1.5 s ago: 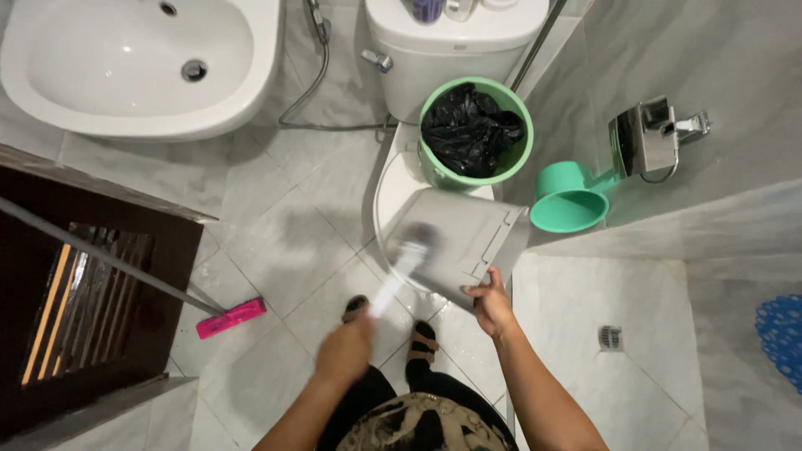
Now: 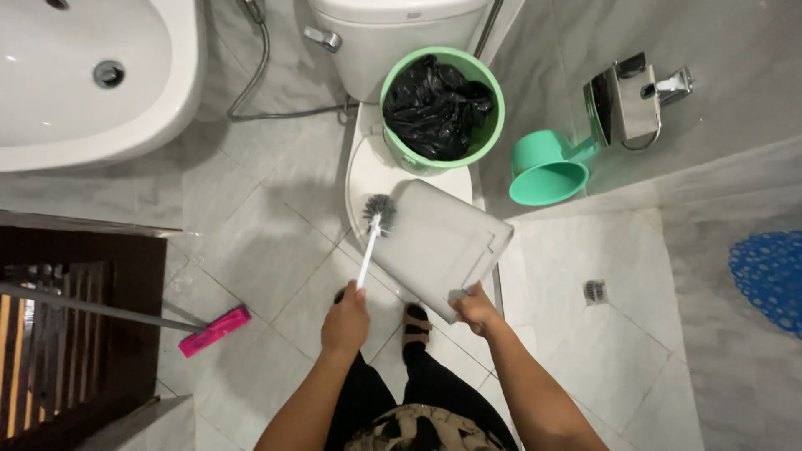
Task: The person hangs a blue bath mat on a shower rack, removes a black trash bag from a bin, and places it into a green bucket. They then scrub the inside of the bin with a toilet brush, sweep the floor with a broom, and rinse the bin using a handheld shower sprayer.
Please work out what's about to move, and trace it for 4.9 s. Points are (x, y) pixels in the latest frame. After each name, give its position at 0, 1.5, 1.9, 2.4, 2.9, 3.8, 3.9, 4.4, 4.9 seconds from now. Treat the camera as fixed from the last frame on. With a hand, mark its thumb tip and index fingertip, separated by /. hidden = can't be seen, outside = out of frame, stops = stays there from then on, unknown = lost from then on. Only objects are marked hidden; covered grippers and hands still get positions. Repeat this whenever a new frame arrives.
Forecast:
gray plastic trash bin: (439, 247) (425, 235) (424, 240) (428, 233) (427, 232) (426, 240) (426, 234) stops
white toilet brush: (370, 248) (378, 272) (325, 277) (325, 259) (376, 235) (396, 244) (401, 252) (323, 212) (298, 202)
left hand: (364, 300)/(359, 288) (349, 327)/(349, 324) (304, 324)/(301, 314) (307, 313)/(308, 303) (353, 301)/(348, 280) (362, 303)/(353, 274) (360, 309)/(357, 279) (310, 278)/(304, 258) (292, 273)/(278, 248)
right hand: (453, 302)/(474, 285) (442, 286)/(444, 274) (461, 251)/(462, 253) (435, 275)/(454, 262) (453, 260)/(455, 251) (450, 262)/(456, 242) (453, 261)/(457, 243) stops

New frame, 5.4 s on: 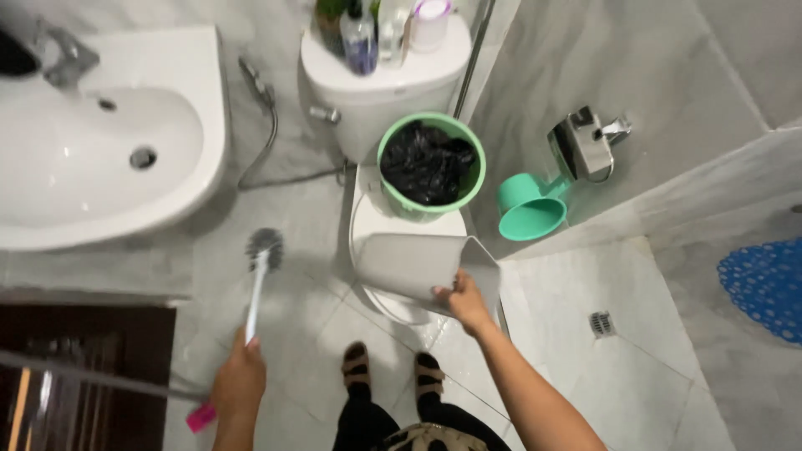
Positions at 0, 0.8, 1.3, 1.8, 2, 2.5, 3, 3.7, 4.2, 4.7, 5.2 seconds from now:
gray plastic trash bin: (426, 268) (403, 232) stops
white toilet brush: (257, 288) (325, 211) (352, 216) (358, 192) (401, 194) (443, 192) (438, 193) (377, 169) stops
pink broom with gray handle: (94, 377) (94, 377) (94, 377) (94, 377) (94, 377) (94, 377) (94, 377) (94, 377) (94, 377) outside (87, 331)
left hand: (256, 339)/(247, 324) (278, 285)/(282, 255) (298, 284)/(306, 252) (319, 270)/(325, 226) (375, 254)/(383, 225) (441, 205)/(449, 203) (452, 197)/(443, 182) (191, 316)/(196, 307) (38, 321)/(43, 322) outside (140, 322)/(149, 303)
right hand: (438, 288)/(439, 271) (434, 291)/(436, 271) (448, 318)/(449, 292) (441, 289)/(439, 267) (460, 272)/(449, 248) (482, 229)/(465, 210) (458, 213)/(447, 174) (342, 221)/(335, 201) (133, 282)/(104, 269) (50, 307)/(22, 295) (59, 316)/(83, 258)

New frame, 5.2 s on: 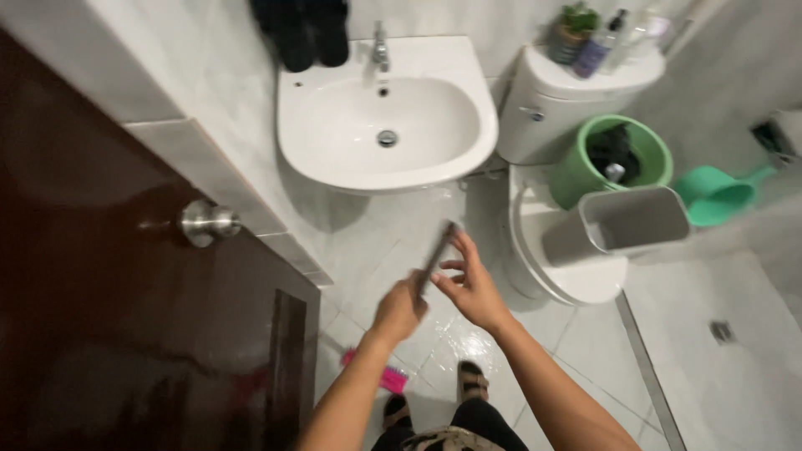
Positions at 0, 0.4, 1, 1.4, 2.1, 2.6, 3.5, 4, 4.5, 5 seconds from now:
pink broom with gray handle: (415, 298) (446, 307) (453, 293) (424, 236) (478, 218) (506, 209) (472, 232) (427, 222) (435, 336) (438, 365)
chrome handheld sprayer with hose: (478, 96) (478, 96) (478, 96) (478, 96) (478, 96) (468, 101) (474, 134) (466, 244) (471, 330) (484, 324)
left hand: (424, 299)/(424, 284) (445, 315)/(458, 302) (453, 325)/(447, 308) (452, 270)/(455, 270) (500, 218)/(504, 225) (492, 198)/(503, 201) (472, 246)/(472, 239) (416, 295)/(399, 286) (411, 416)/(394, 401) (419, 447)/(405, 416)
right hand: (434, 277)/(450, 230) (469, 335)/(474, 315) (492, 312)/(480, 306) (505, 220)/(499, 214) (472, 133)/(482, 126) (456, 125)/(465, 111) (459, 157)/(466, 144) (462, 282)/(452, 275) (457, 342)/(455, 337) (469, 322)/(466, 327)

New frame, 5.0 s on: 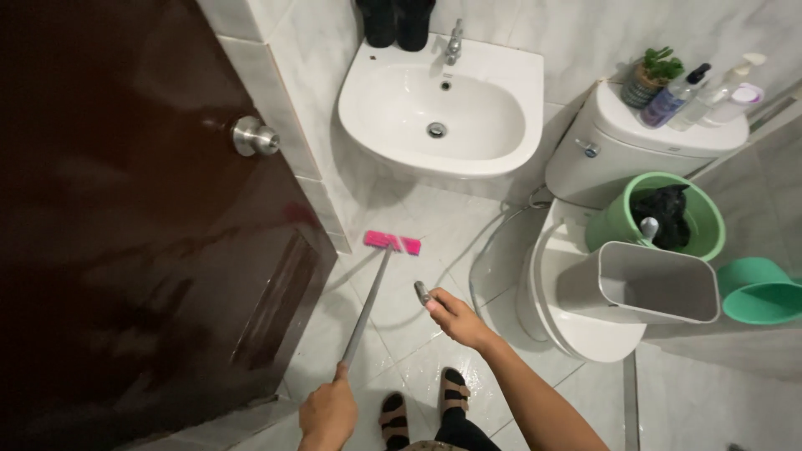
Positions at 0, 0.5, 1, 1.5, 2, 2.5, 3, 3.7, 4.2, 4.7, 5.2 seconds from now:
pink broom with gray handle: (367, 308) (372, 303) (369, 296) (385, 254) (402, 249) (409, 299) (440, 284) (454, 284) (427, 281) (361, 265) (358, 329)
chrome handheld sprayer with hose: (430, 298) (462, 289) (452, 276) (464, 278) (493, 280) (516, 273) (537, 275) (549, 266) (485, 252) (463, 252) (446, 275)
left hand: (338, 390)/(341, 363) (342, 382)/(345, 360) (334, 370)/(337, 348) (369, 327)/(369, 306) (383, 319)/(386, 292) (373, 391)/(377, 360) (400, 366)/(402, 336) (411, 367)/(414, 336) (368, 361)/(380, 336) (341, 350)/(343, 327) (334, 401)/(335, 369)
right hand: (429, 303)/(426, 308) (466, 298)/(456, 297) (458, 287)/(448, 291) (471, 297)/(461, 296) (496, 302)/(485, 310) (512, 298)/(498, 307) (530, 300)/(516, 305) (538, 295)/(525, 297) (480, 279)/(468, 287) (466, 276)/(455, 282) (458, 295)/(450, 309)

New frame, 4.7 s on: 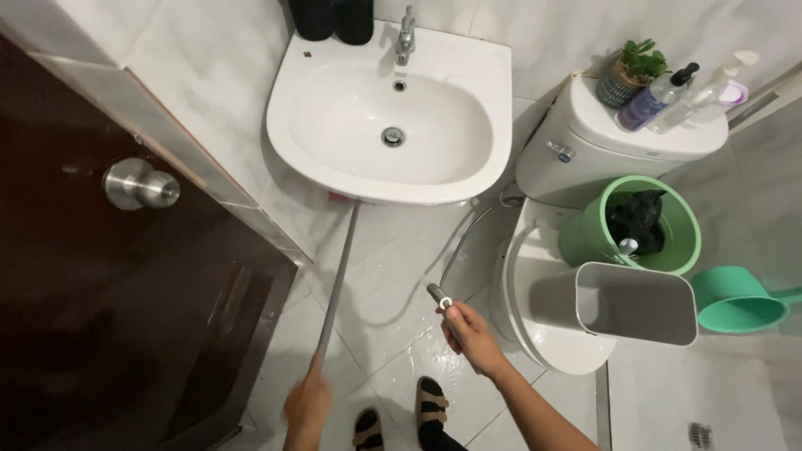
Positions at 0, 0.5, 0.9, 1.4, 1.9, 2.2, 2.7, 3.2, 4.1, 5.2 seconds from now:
pink broom with gray handle: (338, 282) (335, 354) (347, 287) (337, 321) (355, 320) (364, 283) (336, 335) (368, 342) (464, 289) (417, 270)
chrome handheld sprayer with hose: (445, 303) (435, 324) (438, 324) (420, 348) (456, 334) (432, 355) (401, 391) (481, 386) (517, 379) (445, 301)
left hand: (318, 378)/(319, 351) (310, 437)/(311, 400) (331, 382)/(329, 358) (324, 413)/(322, 383) (322, 428)/(328, 389) (339, 371)/(341, 346) (291, 448)/(294, 421) (320, 426)/(315, 443) (422, 370)/(427, 339) (349, 323)/(367, 301)
right hand: (451, 307)/(439, 312) (442, 328)/(434, 341) (443, 329)/(434, 340) (426, 354)/(421, 359) (458, 343)/(447, 348) (433, 369)/(427, 361) (403, 408)/(401, 394) (485, 394)/(471, 394) (519, 391)/(505, 387) (440, 309)/(438, 303)

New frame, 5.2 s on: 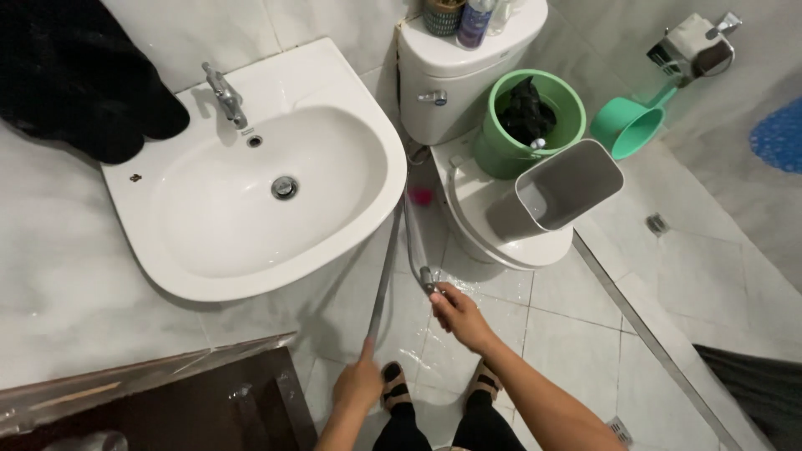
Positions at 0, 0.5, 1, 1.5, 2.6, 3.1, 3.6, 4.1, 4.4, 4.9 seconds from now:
pink broom with gray handle: (383, 278) (380, 287) (381, 287) (374, 281) (358, 350) (393, 421) (406, 435) (388, 410) (340, 394) (232, 336)
chrome handheld sprayer with hose: (431, 284) (438, 289) (441, 290) (433, 304) (489, 361) (498, 389) (514, 382) (506, 371) (495, 360) (330, 343)
left hand: (371, 371)/(367, 338) (351, 397)/(351, 361) (360, 397)/(355, 367) (350, 377)/(350, 351) (395, 447)/(377, 427) outside outside (325, 448)/(360, 403) (282, 359)/(281, 356) (161, 280)/(92, 273)
right hand: (434, 295)/(427, 291) (441, 298)/(435, 293) (442, 303)/(440, 293) (435, 313)/(430, 310) (500, 365)/(492, 371) (511, 390)/(499, 395) (525, 383)/(516, 391) (521, 379)/(514, 381) (511, 367)/(499, 373) (345, 359)/(342, 362)

